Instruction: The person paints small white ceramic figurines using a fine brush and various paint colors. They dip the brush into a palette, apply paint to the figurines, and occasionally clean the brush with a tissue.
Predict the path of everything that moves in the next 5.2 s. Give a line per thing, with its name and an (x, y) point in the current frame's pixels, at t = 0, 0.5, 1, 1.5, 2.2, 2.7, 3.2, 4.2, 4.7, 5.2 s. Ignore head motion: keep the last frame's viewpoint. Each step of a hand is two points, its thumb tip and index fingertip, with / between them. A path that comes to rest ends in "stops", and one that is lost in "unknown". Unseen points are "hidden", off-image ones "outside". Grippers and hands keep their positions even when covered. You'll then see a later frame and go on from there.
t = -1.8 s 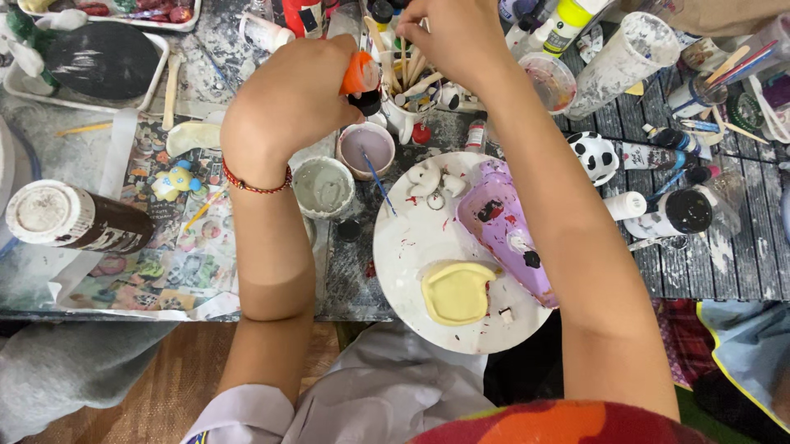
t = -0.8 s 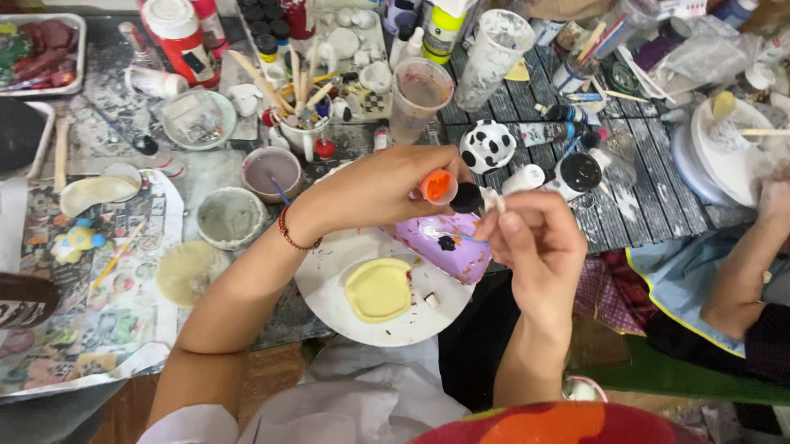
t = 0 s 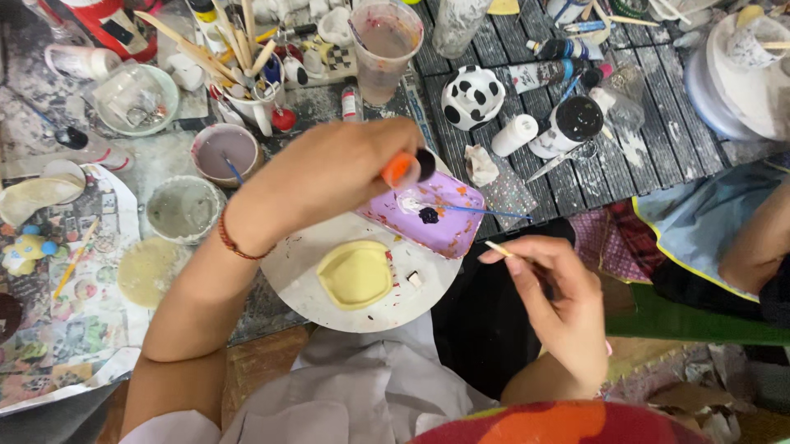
small orange paint jar: (400, 170) (379, 162) (99, 220) (109, 237) (115, 234) (292, 200) (465, 234) (473, 258) stops
black jar lid: (425, 164) (400, 157) (108, 188) (106, 204) (122, 196) (341, 181) (504, 247) hidden hidden hidden
thin wooden paintbrush: (501, 250) (488, 209) (216, 215) hidden hidden hidden (623, 293) (541, 308) stops
left hand: (412, 173)/(406, 157) (380, 159)/(369, 144) (119, 208)/(86, 198) (126, 225)/(87, 227) (145, 216)/(99, 218) (339, 222)/(303, 183) (491, 276)/(486, 226) (476, 269)/(479, 241) (475, 262)/(473, 243) (471, 259)/(474, 239)
right hand: (520, 259)/(520, 244) (503, 221)/(502, 205) (232, 220)/(217, 211) (201, 208)/(198, 197) (199, 214)/(196, 198) (408, 240)/(397, 207) (607, 292)/(607, 267) (493, 275)/(517, 272) (484, 270)/(508, 271) (484, 269)/(505, 267)

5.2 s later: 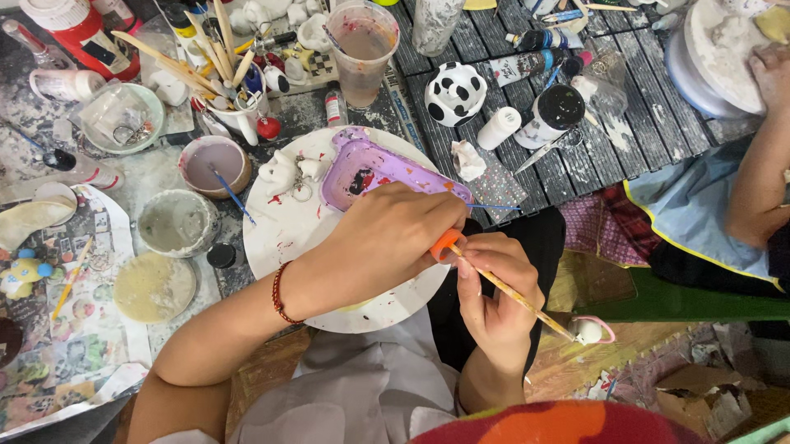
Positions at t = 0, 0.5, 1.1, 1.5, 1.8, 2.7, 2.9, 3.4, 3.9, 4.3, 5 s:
small orange paint jar: (447, 245) (447, 248) (392, 188) (376, 176) (380, 179) (381, 179) (381, 180) (382, 182) (382, 181) (381, 181) (373, 167)
black jar lid: hidden hidden (406, 176) (387, 166) hidden hidden hidden hidden hidden hidden (385, 156)
thin wooden paintbrush: (513, 294) (526, 262) (522, 242) (446, 206) (428, 201) (425, 203) (424, 204) (422, 204) (421, 203) (421, 203) (446, 192)
left hand: (446, 249)/(444, 229) (454, 254)/(445, 231) (395, 190)/(381, 182) (372, 183)/(358, 167) (369, 174)/(359, 166) (368, 173)/(359, 168) (368, 175)/(361, 168) (371, 174)/(360, 169) (370, 178)/(359, 169) (368, 179)/(359, 172) (367, 169)/(352, 157)
right hand: (460, 258)/(479, 255) (484, 255)/(498, 249) (490, 238)/(502, 231) (432, 215)/(433, 211) (414, 211)/(417, 208) (416, 212)/(418, 207) (416, 212)/(419, 208) (416, 212)/(420, 208) (416, 211)/(421, 208) (415, 209)/(419, 209) (434, 194)/(440, 191)

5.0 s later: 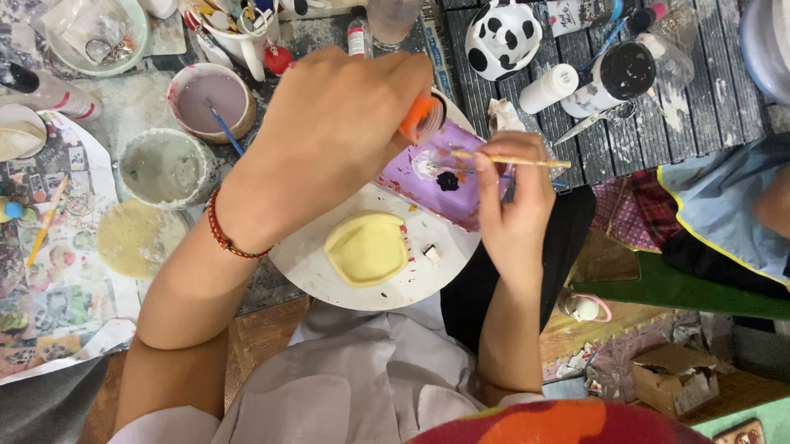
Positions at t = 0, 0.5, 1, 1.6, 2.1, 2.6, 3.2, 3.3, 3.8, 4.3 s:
small orange paint jar: (422, 118) (386, 77) (458, 126) (468, 136) (459, 138) (448, 157) (454, 150) (454, 146) (447, 173) (448, 147)
black jar lid: (439, 106) (409, 69) (504, 117) (495, 142) (485, 138) (475, 162) (479, 148) (477, 143) (473, 168) (469, 155)
thin wooden paintbrush: (512, 160) (438, 98) hidden hidden hidden (422, 118) (422, 118) (422, 118) (422, 118) hidden
left hand: (413, 119)/(400, 103) (382, 91)/(368, 59) (480, 149)/(467, 104) (471, 151)/(468, 114) (461, 156)/(465, 126) (451, 180)/(459, 160) (460, 170)/(457, 148) (458, 164)/(456, 140) (447, 203)/(435, 186) (460, 175)/(454, 150)
right hand: (479, 156)/(488, 154) (441, 122)/(461, 111) (514, 121)/(499, 91) (493, 169)/(512, 121) (469, 170)/(496, 115) (478, 188)/(474, 139) (467, 178)/(488, 125) (463, 175)/(485, 121) (498, 209)/(472, 170) (467, 177)/(488, 128)

